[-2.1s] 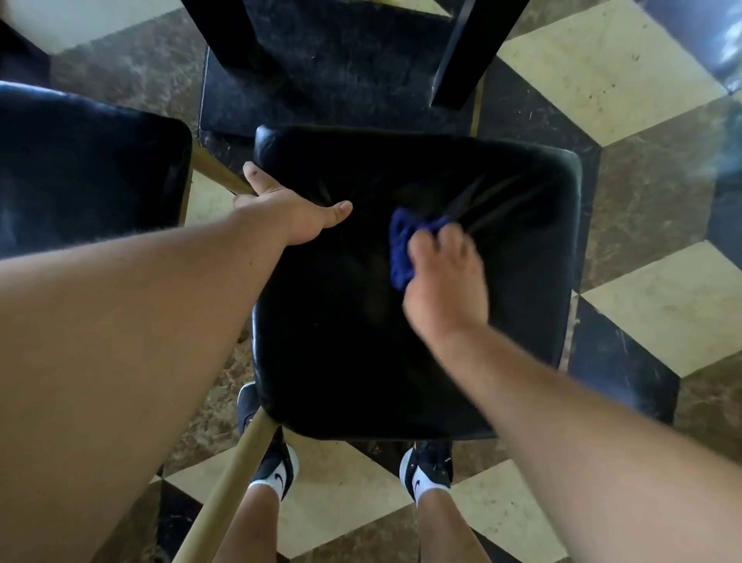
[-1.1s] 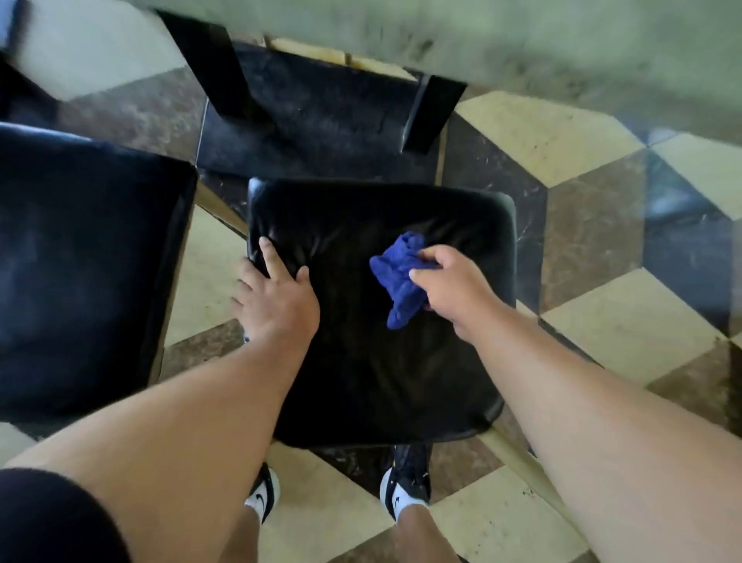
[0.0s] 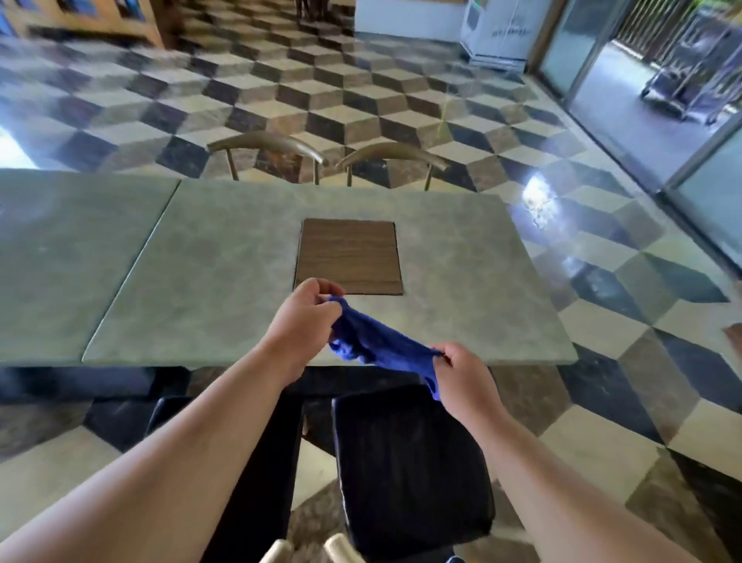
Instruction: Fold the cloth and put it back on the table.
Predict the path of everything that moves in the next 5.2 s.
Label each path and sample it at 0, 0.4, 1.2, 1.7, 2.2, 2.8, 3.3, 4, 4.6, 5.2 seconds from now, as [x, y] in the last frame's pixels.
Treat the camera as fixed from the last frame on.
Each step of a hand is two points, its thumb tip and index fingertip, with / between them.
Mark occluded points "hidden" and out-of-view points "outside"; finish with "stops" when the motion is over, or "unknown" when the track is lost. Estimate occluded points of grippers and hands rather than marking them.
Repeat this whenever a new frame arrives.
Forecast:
blue cloth: [380, 346] [381, 370] [413, 308] [401, 315] [385, 293] [381, 316] [380, 296] [376, 296] [388, 332] [392, 326]
left hand: [334, 312]/[344, 297] [373, 281]/[383, 265] [390, 255]/[390, 243] [323, 256]/[322, 248] [358, 278]/[370, 298] [333, 240]/[351, 256] [315, 240]/[327, 242] [315, 257]/[312, 261] [397, 278]/[382, 296] [368, 334]/[380, 273]
right hand: [440, 356]/[426, 354] [430, 354]/[434, 348] [439, 316]/[431, 318] [434, 277]/[413, 285] [416, 226]/[383, 240] [415, 280]/[394, 294] [443, 257]/[428, 260] [456, 284]/[457, 292] [401, 285]/[402, 296] [406, 304]/[392, 296]

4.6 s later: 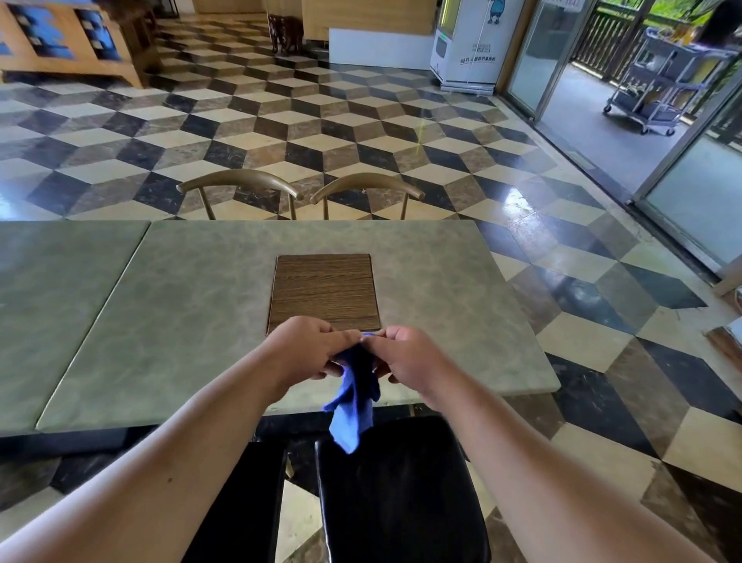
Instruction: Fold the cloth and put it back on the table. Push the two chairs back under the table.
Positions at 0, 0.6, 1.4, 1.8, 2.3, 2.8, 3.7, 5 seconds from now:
blue cloth: [354, 389] [358, 381] [352, 379] [338, 377] [335, 368] stops
left hand: [359, 334]/[343, 353] [333, 393]/[344, 325] [325, 362]/[326, 361] [318, 357]/[310, 344] [320, 411]/[325, 382] [309, 434]/[308, 397] outside/[274, 487] outside
right hand: [363, 340]/[365, 352] [368, 362]/[354, 354] [387, 364]/[388, 361] [367, 360]/[373, 348] [346, 414]/[342, 385] [337, 424]/[339, 387] [333, 561]/[353, 481] outside

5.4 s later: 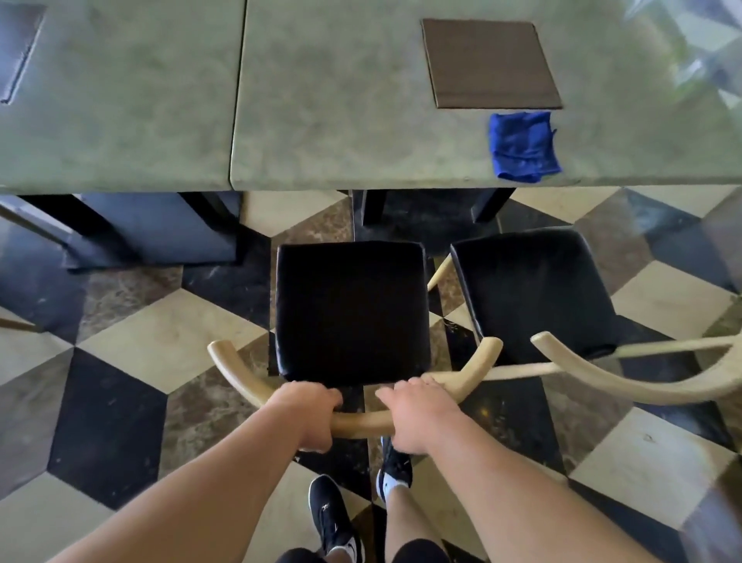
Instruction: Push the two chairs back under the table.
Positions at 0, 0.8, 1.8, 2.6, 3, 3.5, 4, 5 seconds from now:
wooden chair with black seat: [536, 300] [536, 300] [536, 300] [536, 300] [536, 300] [542, 304] [541, 300] [518, 234]
wooden chair with black seat: [352, 311] [339, 245] [346, 237] [365, 234] stops
left hand: [321, 442]/[333, 416] [302, 277]/[314, 275] [375, 239]/[359, 216] outside/[705, 315] outside/[703, 333] [710, 415]/[647, 368] [648, 393]/[645, 381] [575, 248]/[584, 246]
right hand: [399, 435]/[384, 402] [397, 261]/[386, 257] [375, 250]/[376, 210] outside outside [717, 414]/[682, 357] [724, 381]/[719, 374] [644, 243]/[637, 242]

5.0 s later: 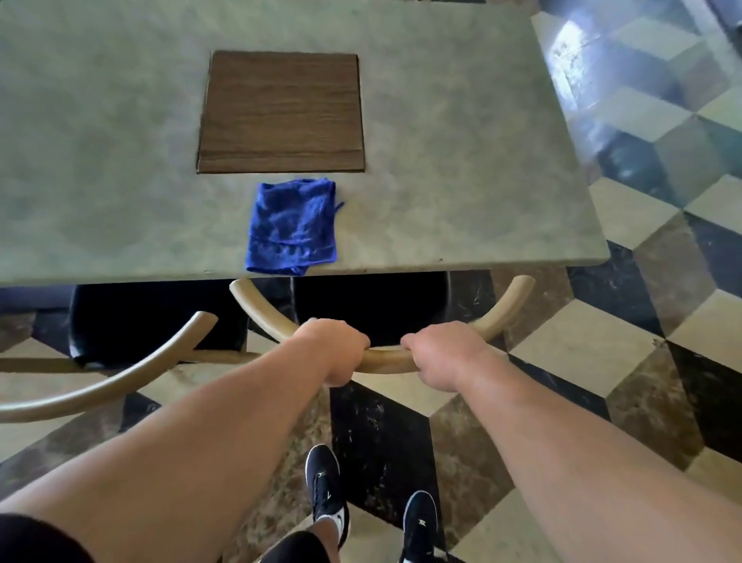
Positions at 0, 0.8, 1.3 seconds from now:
left hand: [340, 363]/[356, 358] [196, 381]/[203, 333] [165, 360]/[182, 332]
right hand: [425, 359]/[414, 359] [297, 396]/[309, 359] [258, 346]/[259, 327]

